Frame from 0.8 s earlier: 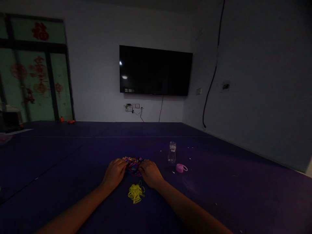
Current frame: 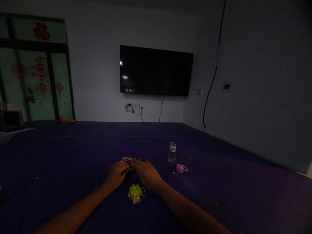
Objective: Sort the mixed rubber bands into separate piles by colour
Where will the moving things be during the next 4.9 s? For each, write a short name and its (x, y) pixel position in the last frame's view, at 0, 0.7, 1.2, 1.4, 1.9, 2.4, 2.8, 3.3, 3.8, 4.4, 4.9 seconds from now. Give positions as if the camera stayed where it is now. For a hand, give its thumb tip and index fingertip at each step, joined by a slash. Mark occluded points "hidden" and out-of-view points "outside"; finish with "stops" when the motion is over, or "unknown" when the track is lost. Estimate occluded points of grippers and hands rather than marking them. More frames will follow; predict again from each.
left hand: (131, 169)/(133, 171) (133, 173)/(134, 177) (134, 181)/(133, 188) (134, 184)/(134, 191) (134, 185)/(132, 193) (135, 184)/(132, 192) (135, 186)/(134, 191) (133, 176)/(133, 181) (127, 168)/(130, 169) (128, 170)/(132, 170) (127, 168)/(132, 161)
right hand: (138, 173)/(130, 164) (136, 175)/(135, 174) (149, 165)/(144, 165) (153, 165)/(147, 161) (149, 165)/(145, 159) (150, 163)/(145, 162) (150, 164)/(145, 161) (149, 162)/(144, 159) (149, 164)/(145, 164) (147, 165)/(143, 164) (139, 171)/(133, 166)

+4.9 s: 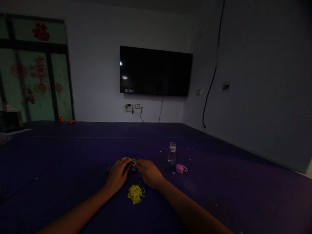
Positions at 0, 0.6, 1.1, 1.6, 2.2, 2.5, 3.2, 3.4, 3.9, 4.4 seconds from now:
left hand: (127, 168)/(132, 161) (127, 167)/(130, 168) (127, 167)/(129, 170) (127, 168)/(130, 171) (128, 165)/(131, 170) (126, 165)/(130, 169) (130, 173)/(134, 174) (128, 172)/(133, 171) (128, 174)/(136, 173) (127, 173)/(134, 170)
right hand: (139, 171)/(133, 166) (137, 174)/(131, 171) (143, 167)/(139, 163) (139, 172)/(133, 167) (135, 179)/(134, 180) (135, 188)/(134, 189) (134, 188)/(134, 188) (133, 190)/(133, 188) (141, 173)/(133, 172) (140, 175)/(134, 173)

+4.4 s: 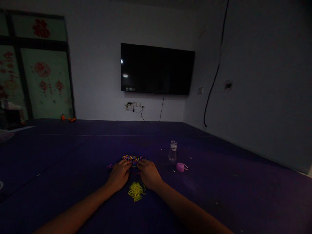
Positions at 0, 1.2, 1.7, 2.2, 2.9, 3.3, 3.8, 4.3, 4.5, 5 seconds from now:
left hand: (128, 171)/(135, 168) (129, 170)/(133, 172) (130, 172)/(139, 168) (129, 172)/(136, 169) (128, 171)/(134, 171) (131, 171)/(138, 169) (130, 173)/(134, 177) (128, 171)/(133, 172) (128, 173)/(133, 175) (128, 172)/(133, 172)
right hand: (141, 173)/(135, 171) (144, 171)/(137, 168) (141, 172)/(134, 168) (145, 168)/(140, 168) (142, 173)/(135, 168) (140, 173)/(131, 169) (135, 185)/(133, 186) (145, 169)/(141, 174) (142, 174)/(138, 179) (140, 176)/(138, 181)

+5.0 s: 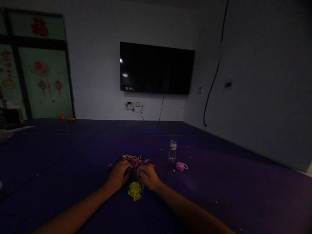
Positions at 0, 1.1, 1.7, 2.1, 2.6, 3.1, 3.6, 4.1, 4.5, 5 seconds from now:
left hand: (128, 171)/(133, 172) (134, 174)/(138, 172) (134, 173)/(139, 167) (135, 175)/(138, 168) (132, 171)/(133, 166) (133, 173)/(138, 165) (133, 173)/(136, 168) (131, 170)/(132, 168) (132, 171)/(136, 167) (133, 172)/(136, 171)
right hand: (140, 175)/(138, 180) (143, 168)/(138, 164) (141, 169)/(137, 164) (141, 168)/(136, 163) (144, 164)/(139, 161) (140, 169)/(136, 165) (138, 172)/(135, 169) (147, 164)/(146, 160) (139, 167)/(137, 165) (141, 168)/(138, 162)

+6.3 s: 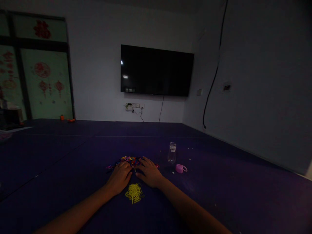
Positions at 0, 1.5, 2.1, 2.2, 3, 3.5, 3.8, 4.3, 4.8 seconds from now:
left hand: (131, 173)/(133, 174) (130, 176)/(137, 179) (125, 170)/(130, 169) (127, 170)/(130, 169) (132, 172)/(135, 166) (130, 167)/(135, 163) (129, 167)/(134, 164) (129, 172)/(139, 166) (129, 171)/(138, 166)

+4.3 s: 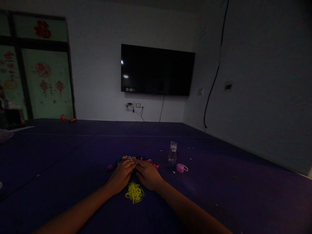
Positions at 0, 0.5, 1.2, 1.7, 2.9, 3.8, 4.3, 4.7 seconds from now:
yellow rubber band: hidden hidden hidden hidden (130, 182) (125, 188) hidden hidden
left hand: (129, 172)/(140, 165) (130, 170)/(139, 165) (129, 169)/(138, 161) (128, 170)/(138, 161) (129, 174)/(131, 181) (132, 167)/(133, 169) (128, 162)/(136, 167) (131, 166)/(135, 162)
right hand: (137, 174)/(132, 168) (139, 172)/(136, 163) (143, 166)/(141, 157) (137, 172)/(132, 169) (144, 161)/(145, 169) (139, 168)/(141, 173) stops

